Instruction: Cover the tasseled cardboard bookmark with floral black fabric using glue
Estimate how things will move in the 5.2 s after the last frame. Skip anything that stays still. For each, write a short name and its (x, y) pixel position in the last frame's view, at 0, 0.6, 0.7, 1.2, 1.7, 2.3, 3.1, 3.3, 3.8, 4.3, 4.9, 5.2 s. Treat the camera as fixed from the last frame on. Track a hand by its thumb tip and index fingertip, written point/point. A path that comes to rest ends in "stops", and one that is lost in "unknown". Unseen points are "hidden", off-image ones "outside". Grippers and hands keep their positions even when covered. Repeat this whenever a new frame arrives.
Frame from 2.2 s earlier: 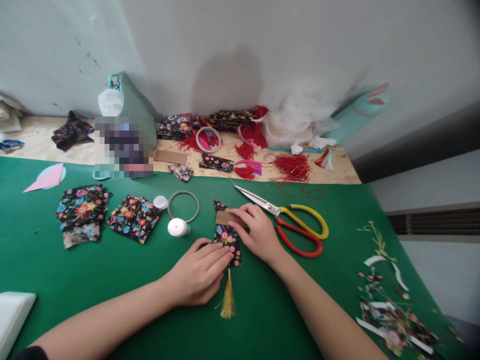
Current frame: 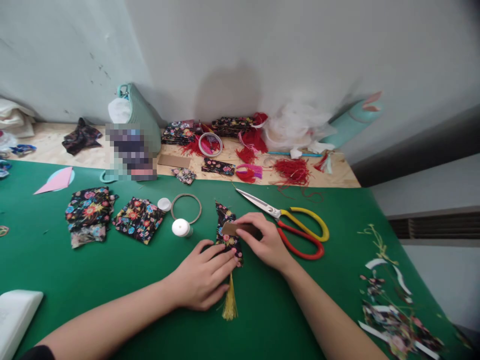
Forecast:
floral fabric bookmark with yellow tassel: (229, 243) (229, 243) (229, 243) (229, 243) (229, 243) (229, 243) (229, 243) (229, 243) (231, 249) (219, 251) (228, 255) (231, 254)
brown cardboard strip: (235, 229) (231, 214) (232, 210) (227, 236) (229, 209) (231, 207) (237, 208) (247, 216) (270, 236) stops
left hand: (227, 287)/(241, 261) (228, 288)/(241, 261) (228, 288)/(241, 260) (228, 284)/(240, 260) (228, 287)/(240, 261) (228, 286)/(241, 261) (225, 287)/(241, 262) (226, 285)/(241, 259) (224, 275)/(233, 242) (222, 254)/(212, 222) (226, 263)/(217, 228) (228, 265)/(223, 258)
right hand: (238, 228)/(234, 224) (236, 216)/(232, 209) (237, 212)/(234, 205) (233, 232)/(228, 227) (234, 212)/(230, 205) (238, 213)/(232, 208) (242, 210)/(240, 201) (256, 213)/(250, 207) (242, 232)/(244, 215) (231, 249)/(227, 239) (234, 246)/(235, 242) (237, 244)/(237, 240)

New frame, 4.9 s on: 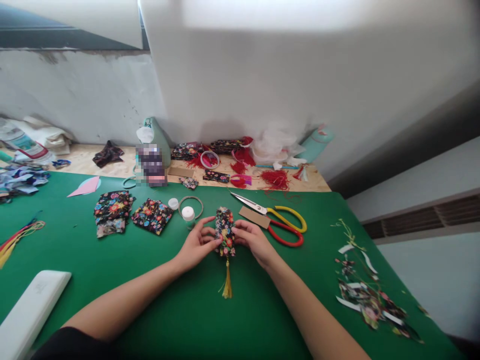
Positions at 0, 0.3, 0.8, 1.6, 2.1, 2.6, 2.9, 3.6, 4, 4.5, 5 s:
floral fabric bookmark with yellow tassel: (225, 235) (227, 233) (229, 235) (228, 238) (227, 239) (228, 239) (228, 238) (228, 234) (224, 238) (224, 252) (222, 251)
left hand: (223, 241)/(216, 219) (224, 240)/(222, 240) (225, 243)/(223, 244) (222, 239)/(221, 244) (220, 238)/(221, 241) (219, 235)/(221, 238) (215, 231)/(219, 238) (225, 242)/(223, 234) (223, 237)/(221, 240) (230, 245)/(223, 242) (226, 243)/(220, 239)
right hand: (229, 228)/(231, 229) (231, 227)/(232, 227) (232, 227)/(231, 226) (228, 229)/(228, 229) (226, 230)/(227, 230) (230, 229)/(229, 229) (230, 230)/(228, 227) (222, 240)/(222, 243) (221, 243)/(220, 227) (229, 231)/(229, 221) (232, 232)/(229, 230)

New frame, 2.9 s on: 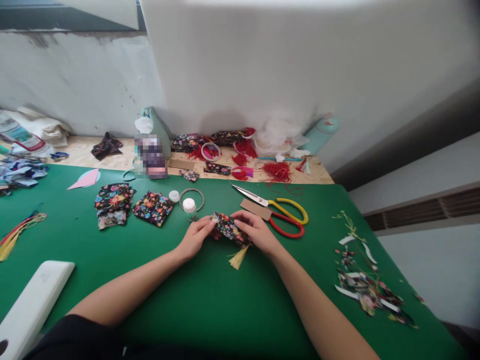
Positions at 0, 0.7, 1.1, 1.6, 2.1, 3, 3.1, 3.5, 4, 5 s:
floral fabric bookmark with yellow tassel: (229, 230) (230, 226) (226, 229) (225, 243) (224, 242) (220, 243) (220, 243) (218, 241) (216, 245) (215, 245)
left hand: (216, 223)/(221, 230) (226, 233)/(224, 226) (224, 228)/(223, 232) (231, 236)/(224, 234) (227, 234)/(221, 231) (221, 224)/(221, 227) (218, 223)/(220, 225) (214, 222)/(215, 219) (216, 222)/(220, 219) (217, 221)/(220, 219)
right hand: (232, 221)/(229, 219) (223, 231)/(223, 235) (222, 234)/(221, 219) (231, 223)/(230, 213) (234, 224)/(230, 222) (229, 226)/(229, 211) (230, 225)/(229, 213) (231, 228)/(226, 220) (224, 235)/(218, 223) (225, 233)/(219, 220)

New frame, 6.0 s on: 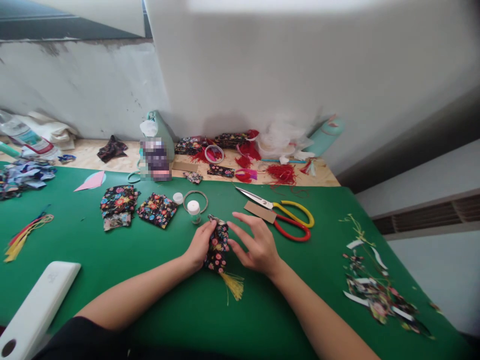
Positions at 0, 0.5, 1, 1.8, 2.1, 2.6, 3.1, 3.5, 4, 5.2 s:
floral fabric bookmark with yellow tassel: (217, 248) (218, 249) (216, 251) (220, 262) (220, 262) (217, 252) stops
white and green glue stick: (194, 211) (194, 211) (194, 211) (194, 211) (195, 210) (244, 203) (258, 222) (247, 230) (253, 223) (245, 229)
left hand: (219, 219)/(221, 226) (219, 220)/(223, 225) (223, 225)/(222, 233) (233, 232)/(229, 240) (235, 236)/(231, 242) (226, 224)/(223, 233) (229, 227)/(225, 235) (227, 226)/(224, 236) (229, 227)/(224, 237) (227, 228)/(219, 240)
right hand: (232, 240)/(226, 224) (228, 242)/(223, 227) (225, 246)/(221, 232) (217, 226)/(216, 208) (194, 224)/(192, 207) (242, 193)/(241, 201) (254, 229)/(259, 214) (242, 238)/(245, 221) (247, 228)/(249, 215) (239, 236)/(240, 220)

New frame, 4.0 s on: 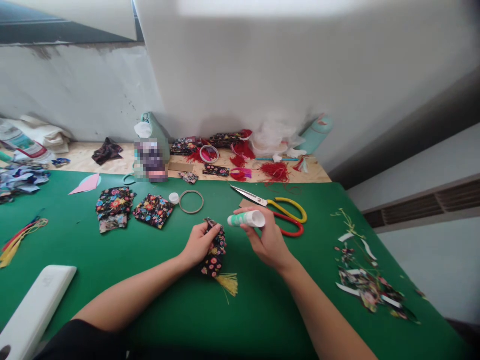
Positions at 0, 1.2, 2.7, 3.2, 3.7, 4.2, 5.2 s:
white and green glue stick: (246, 219) (239, 226) (252, 208) (231, 201) (227, 203) stops
left hand: (224, 225)/(220, 235) (222, 225)/(215, 238) (221, 226)/(216, 238) (222, 226)/(218, 236) (215, 229)/(215, 235) (214, 240)/(216, 241) (213, 238)/(217, 236)
right hand: (241, 225)/(242, 212) (234, 233)/(234, 217) (251, 212)/(258, 205) (226, 213)/(230, 199) (230, 213)/(238, 196) (234, 222)/(233, 221) (262, 205)/(259, 195)

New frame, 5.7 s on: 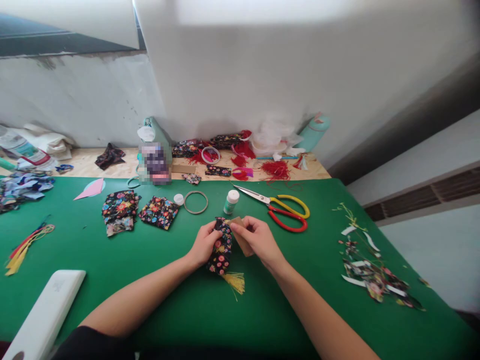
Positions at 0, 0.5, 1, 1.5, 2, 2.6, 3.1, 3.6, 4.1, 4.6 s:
brown cardboard strip: (242, 239) (239, 243) (240, 247) (239, 243) (238, 246) (236, 243) (238, 243) (237, 239) (250, 231) (249, 225)
left hand: (223, 232)/(227, 232) (224, 234)/(229, 234) (231, 237)/(229, 240) (232, 233)/(231, 234) (231, 239)/(230, 243) (230, 240)/(226, 247) (230, 238)/(228, 242) (229, 233)/(230, 233) stops
right hand: (230, 227)/(244, 235) (226, 228)/(235, 228) (227, 232)/(229, 219) (228, 226)/(228, 232) (229, 232)/(228, 236) (228, 234)/(229, 238) (229, 232)/(230, 236) (232, 226)/(232, 230) (243, 219)/(241, 218) (231, 225)/(232, 218)

